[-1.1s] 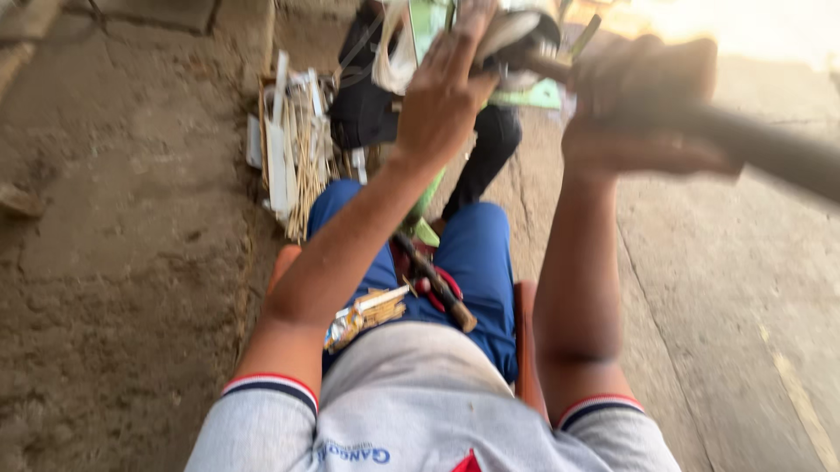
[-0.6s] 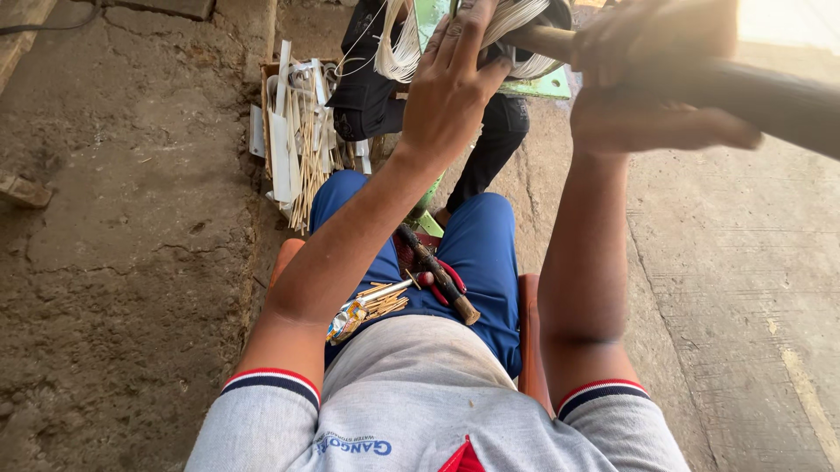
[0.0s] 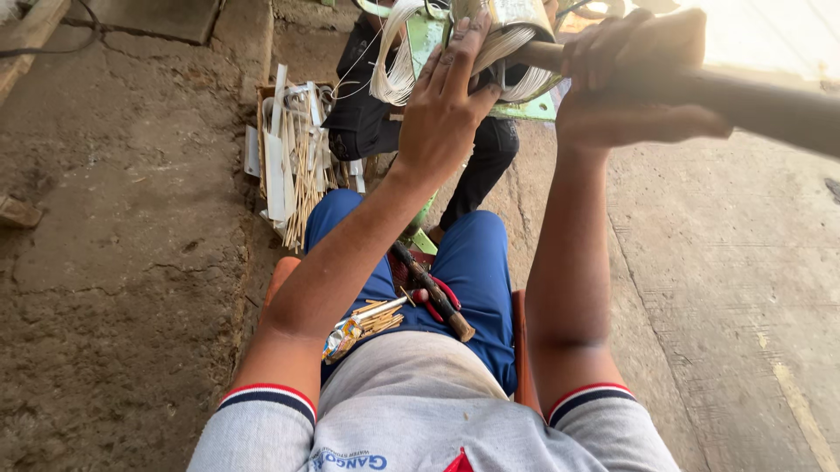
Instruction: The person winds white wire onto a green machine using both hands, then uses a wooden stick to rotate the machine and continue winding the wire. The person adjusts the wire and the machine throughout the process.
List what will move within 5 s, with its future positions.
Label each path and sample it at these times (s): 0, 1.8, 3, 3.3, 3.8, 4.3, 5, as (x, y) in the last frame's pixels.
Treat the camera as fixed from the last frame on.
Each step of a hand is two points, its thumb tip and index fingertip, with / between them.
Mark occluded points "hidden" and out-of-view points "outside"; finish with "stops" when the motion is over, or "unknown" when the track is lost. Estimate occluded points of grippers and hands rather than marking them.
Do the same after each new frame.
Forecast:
long wooden stick: (696, 89) hidden (670, 88) (664, 67) (666, 72) (667, 49) (681, 140)
wire-wound metal cylinder on green swivel mount: (501, 34) (498, 66) (500, 52) (505, 52) (504, 53) (508, 48) (513, 50)
left hand: (493, 90)/(492, 89) (484, 89)/(487, 86) (491, 90)/(486, 71) (489, 89)/(485, 70) (488, 88)/(487, 73) (484, 87)/(485, 74) (484, 78)/(489, 66)

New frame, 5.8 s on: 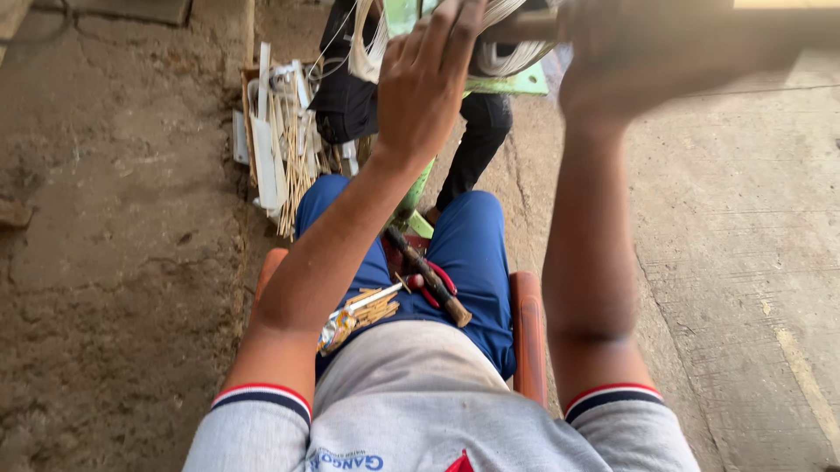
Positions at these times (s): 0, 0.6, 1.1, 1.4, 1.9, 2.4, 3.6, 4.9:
long wooden stick: (682, 26) (706, 81) (677, 45) (671, 134) (670, 66) (676, 18) (690, 53) (688, 125)
right hand: (766, 105)/outside (777, 165)/(697, 53) (723, 121)/(642, 8) (694, 215)/(606, 99) (712, 142)/(621, 17) (751, 118)/outside (782, 139)/(696, 26) (730, 203)/(626, 92)

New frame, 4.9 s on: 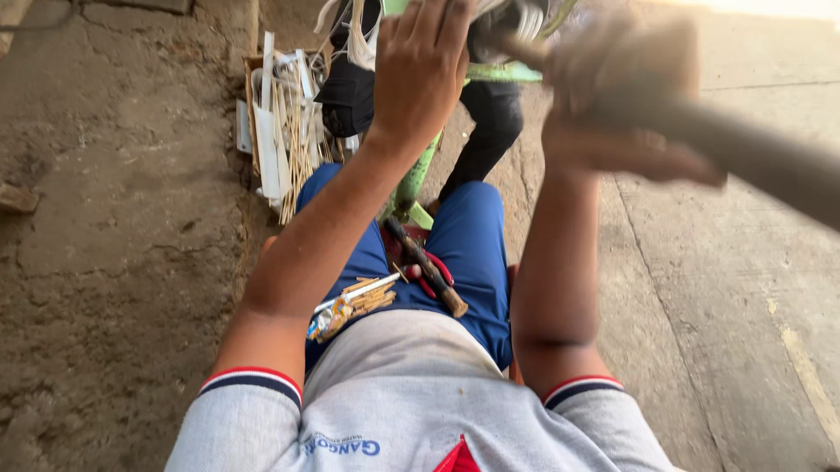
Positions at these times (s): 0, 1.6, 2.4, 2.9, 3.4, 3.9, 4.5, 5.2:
long wooden stick: (676, 121) (713, 199) (708, 220) (709, 228) (695, 241) (578, 92) (459, 60) (463, 62)
wire-wound metal cylinder on green swivel mount: (493, 16) (501, 3) (482, 4) (496, 22) (509, 38) (512, 30) (497, 29) (498, 26)
left hand: (463, 40)/outside outside (481, 87)/(497, 53) unknown
right hand: (717, 200)/(615, 87) (839, 356)/(775, 237) (822, 250)/(745, 194) (781, 264)/(710, 205) (742, 268)/(670, 214) (500, 148)/(516, 113) (470, 107)/(499, 81) (471, 97)/(495, 75)

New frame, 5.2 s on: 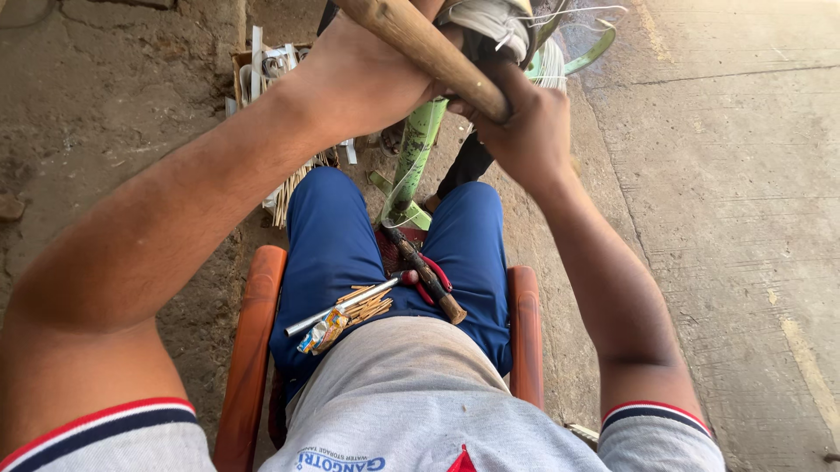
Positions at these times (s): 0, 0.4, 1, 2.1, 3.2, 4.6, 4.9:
long wooden stick: (446, 63) (474, 71) (711, 158) (637, 66) (695, 79) (693, 77) (704, 207)
wire-wound metal cylinder on green swivel mount: (483, 24) (484, 32) (476, 19) (478, 5) outside outside outside
left hand: (450, 52)/(450, 33) (440, 64)/(436, 58) (469, 99)/(465, 72) (464, 68)/(458, 62) (469, 69)/(461, 57) (474, 68)/(465, 52) (478, 80)/(470, 61)
right hand: (456, 100)/(481, 76) (477, 95)/(494, 76) (749, 186)/(677, 146) outside/(705, 78) (595, 98)/outside (624, 127)/(545, 3) (713, 266)/(638, 140)

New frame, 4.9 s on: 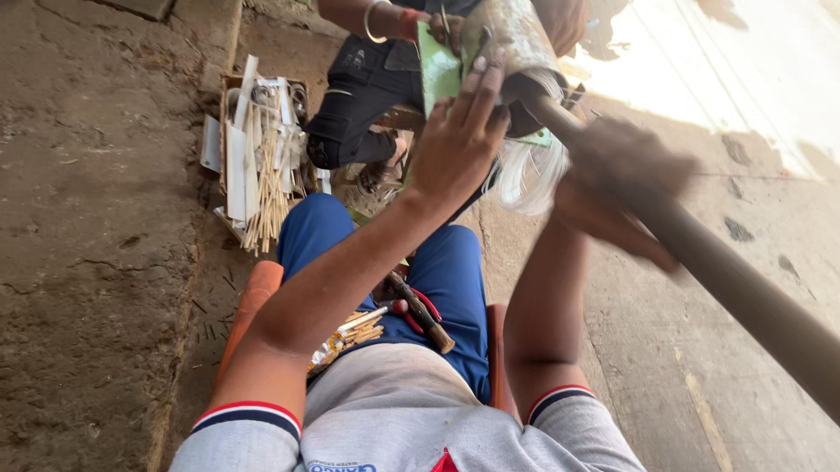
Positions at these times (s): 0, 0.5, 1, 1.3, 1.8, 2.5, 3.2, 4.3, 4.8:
long wooden stick: (676, 229) (697, 257) (683, 235) (678, 181) (645, 43) (684, 209) (643, 45) (717, 237) (693, 171)
wire-wound metal cylinder on green swivel mount: (509, 50) (500, 53) (512, 57) (511, 60) (515, 55) (514, 53) (520, 65) stops
left hand: (495, 124)/(491, 109) (507, 138)/(492, 91) (498, 120)/(495, 97) (497, 112)/(487, 86) (499, 110)/(490, 98) (504, 118)/(493, 105) (507, 112)/(496, 104) (509, 126)/(506, 111) (494, 120)/(489, 109)
right hand: (679, 273)/(635, 179) (765, 375)/(708, 267) (736, 325)/(666, 212) (749, 272)/(678, 160) (751, 112)/(676, 36) (710, 278)/(645, 167) (768, 112)/outside (805, 354)/(723, 236) (716, 231)/(633, 124)

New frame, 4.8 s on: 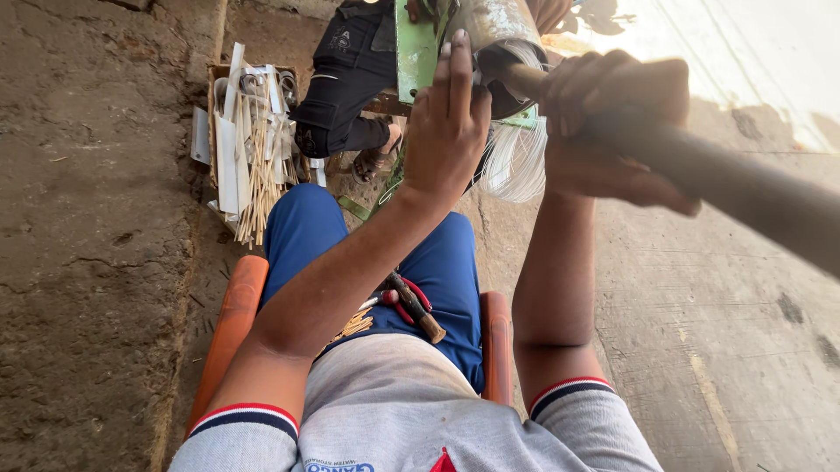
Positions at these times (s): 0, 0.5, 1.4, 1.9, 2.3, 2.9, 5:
long wooden stick: (676, 155) (679, 211) (662, 19) (663, 127) (717, 269) (731, 329) (596, 88)
wire-wound metal cylinder on green swivel mount: (499, 37) (507, 33) (510, 35) (495, 22) (523, 52) (498, 55) (541, 77)
left hand: (471, 95)/(465, 84) (487, 98)/(477, 92) (487, 103)/(479, 96) (487, 100)/(480, 81) (507, 115)/(503, 94) (440, 79)/(454, 70) (520, 43)/(510, 54)
right hand: (698, 222)/(612, 100) (719, 292)/(634, 168) (756, 110)/(668, 17) (635, 160)/(592, 65) outside/(791, 355) (812, 441)/(776, 332) (583, 65)/(599, 63)

